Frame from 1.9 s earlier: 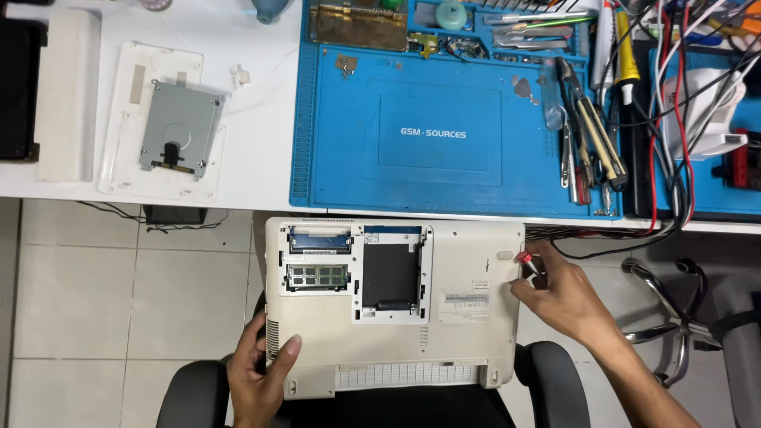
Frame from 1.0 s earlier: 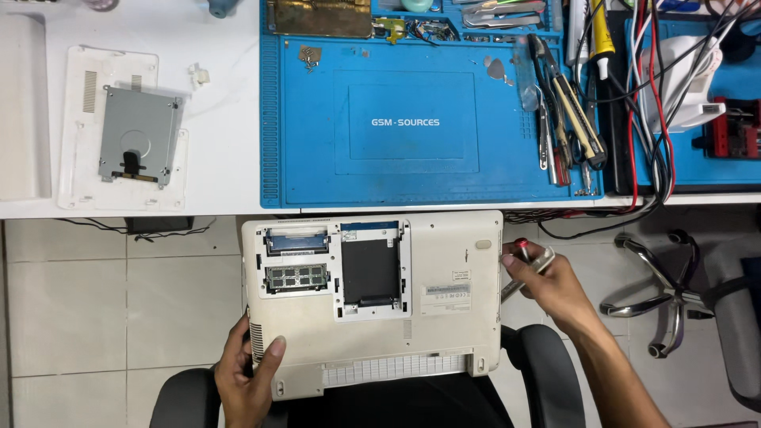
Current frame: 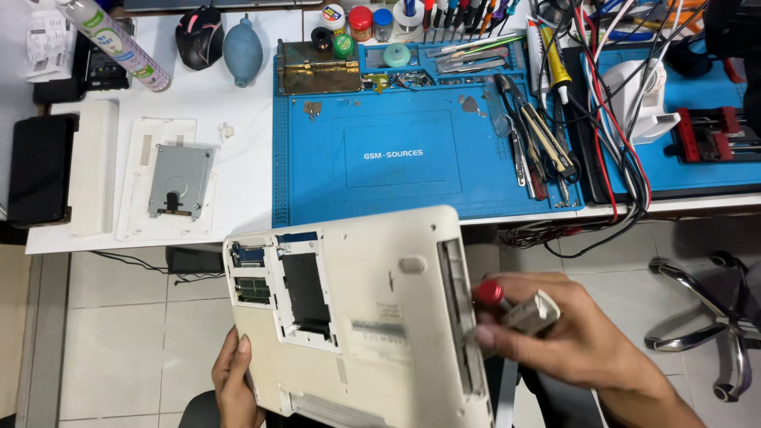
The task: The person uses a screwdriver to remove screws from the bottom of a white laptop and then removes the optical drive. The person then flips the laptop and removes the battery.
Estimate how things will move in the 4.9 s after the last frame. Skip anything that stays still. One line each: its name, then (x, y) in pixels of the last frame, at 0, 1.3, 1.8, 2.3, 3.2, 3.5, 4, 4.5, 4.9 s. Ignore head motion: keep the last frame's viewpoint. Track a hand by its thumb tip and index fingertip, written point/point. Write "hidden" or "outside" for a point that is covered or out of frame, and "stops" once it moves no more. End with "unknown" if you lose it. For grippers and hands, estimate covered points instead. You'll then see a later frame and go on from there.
white laptop: (351, 321) (378, 285) stops
red-capped precision screwdriver: (492, 297) (494, 191) (494, 195) (494, 200) (493, 213) (499, 215) (506, 214) (502, 217) (516, 223)
white optical drive bezel strip: (530, 315) (509, 224) (489, 230) (489, 234) (489, 235) (489, 234) (490, 232) hidden hidden
left hand: (245, 340)/(251, 313) (269, 309)/(261, 303) (273, 308)/(264, 302) (273, 309)/(264, 303) (272, 308)/(263, 300) (272, 307)/(264, 299) (272, 307)/(265, 299) (273, 307)/(266, 299) (273, 305)/(275, 302)
right hand: (474, 339)/(483, 325) (495, 206)/(492, 198) (484, 206)/(491, 177) (482, 204)/(484, 190) (489, 221)/(485, 204) (492, 219)/(492, 213) (492, 214)/(491, 214) (490, 216)/(491, 227) (505, 220)/(496, 215)

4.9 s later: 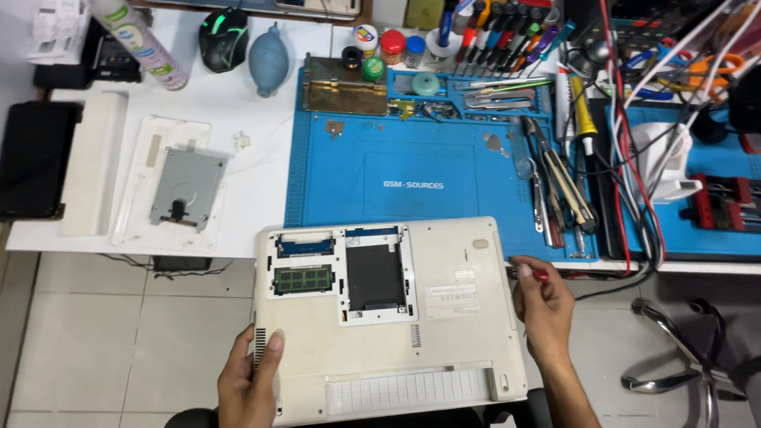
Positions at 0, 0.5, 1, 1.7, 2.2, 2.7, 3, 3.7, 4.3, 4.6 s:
white laptop: (386, 319) (393, 319) (406, 335) (427, 343) (398, 332) (400, 372) (398, 384) (393, 379) (382, 377) (385, 379)
red-capped precision screwdriver: (539, 276) (534, 292) (563, 317) (584, 348) (646, 312) (587, 190) (562, 136) (555, 176) stops
beige and black utility knife: (565, 182) (565, 182) (565, 182) (565, 182) (565, 182) (552, 158) (538, 200) (473, 390) (455, 399) (456, 400)
black toothbrush: hidden hidden hidden hidden hidden (536, 172) (545, 167) (433, 243) stops
left hand: (276, 335)/(277, 329) (279, 338)/(288, 319) (280, 383)/(280, 347) (294, 409)/(270, 372) (300, 377)/(277, 346) (308, 387)/(272, 356) (313, 396)/(291, 377) (315, 397)/(280, 379) (313, 397)/(278, 385) (313, 399)/(276, 387)
right hand: (524, 269)/(514, 261) (516, 288)/(505, 295) (545, 316)/(536, 319) (565, 353)/(568, 338) (627, 310)/(671, 293) (549, 158)/(560, 149) (560, 162)/(573, 152) (384, 394)/(336, 380) (350, 383)/(310, 374) (350, 381)/(308, 374)

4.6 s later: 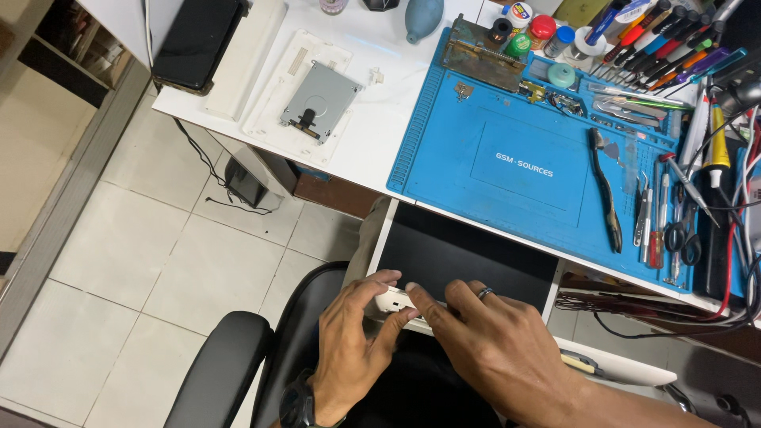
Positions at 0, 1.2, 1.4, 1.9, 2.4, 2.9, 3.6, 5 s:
white laptop: (493, 311) (495, 321) (500, 323) (495, 322) (500, 325) (489, 310) (487, 314) (478, 326)
beige and black utility knife: (556, 353) (661, 266) (682, 275) (649, 291) (608, 312) (554, 338) (562, 354) (567, 343)
black toothbrush: (605, 190) (605, 190) (615, 184) (665, 200) (661, 201) stops
right hand: (448, 308)/(416, 287) (540, 206)/(544, 193) (597, 203)/(630, 196) (665, 224)/(688, 225) (622, 192)/(624, 189) (449, 311)/(422, 303) (451, 322)/(417, 295) (457, 314)/(416, 294)

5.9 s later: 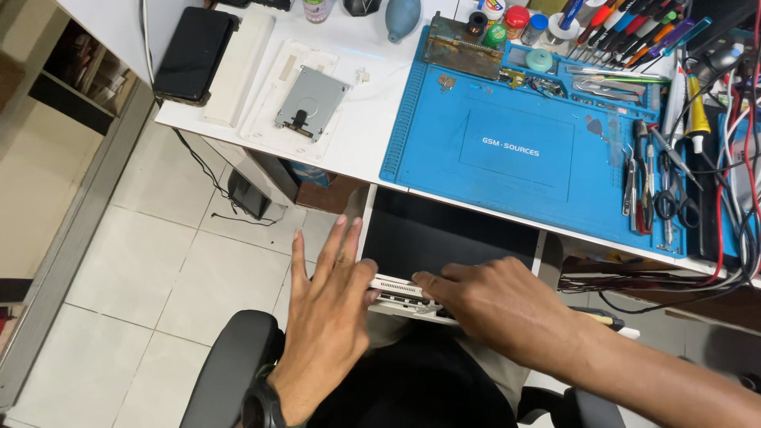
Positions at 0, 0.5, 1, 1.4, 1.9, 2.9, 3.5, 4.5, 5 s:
white laptop: (458, 291) (454, 292) (452, 297) (464, 289) (464, 282) (479, 283) (482, 285) (467, 274) (462, 274)
beige and black utility knife: (568, 313) (577, 302) (589, 298) (629, 315) (642, 295) (678, 315) (677, 321) (691, 323) (702, 307)
left hand: (351, 293)/(372, 281) (433, 297)/(403, 273) (423, 290)/(400, 275) (454, 311)/(425, 269) (467, 291)/(450, 267) (469, 270)/(473, 274) (452, 277)/(470, 280) (495, 272)/(489, 264) (519, 298)/(501, 259)
right hand: (451, 292)/(416, 277) (465, 295)/(429, 271) (464, 295)/(442, 288) (519, 299)/(474, 276) (514, 289)/(480, 268) (530, 302)/(507, 282) (532, 305)/(503, 281) (579, 307)/(526, 271) (578, 296)/(532, 266)

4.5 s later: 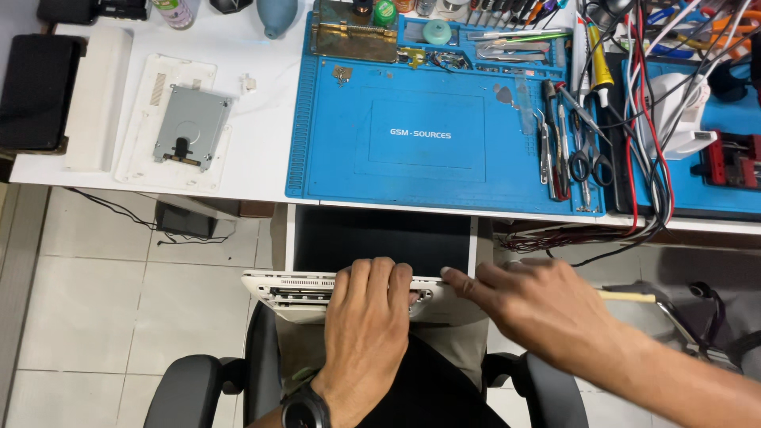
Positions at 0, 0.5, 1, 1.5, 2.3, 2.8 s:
beige and black utility knife: (603, 295) (613, 276) (634, 279) (650, 286) (679, 282) (696, 290)
left hand: (409, 281)/(402, 274) (446, 295)/(416, 264) (448, 306)/(414, 270) (452, 284)/(451, 276) (485, 274)/(490, 280) (477, 264)/(479, 274)
right hand: (503, 293)/(447, 267) (501, 283)/(455, 259) (522, 282)/(480, 273) (536, 287)/(484, 271) (570, 289)/(522, 276) (554, 282)/(531, 269)

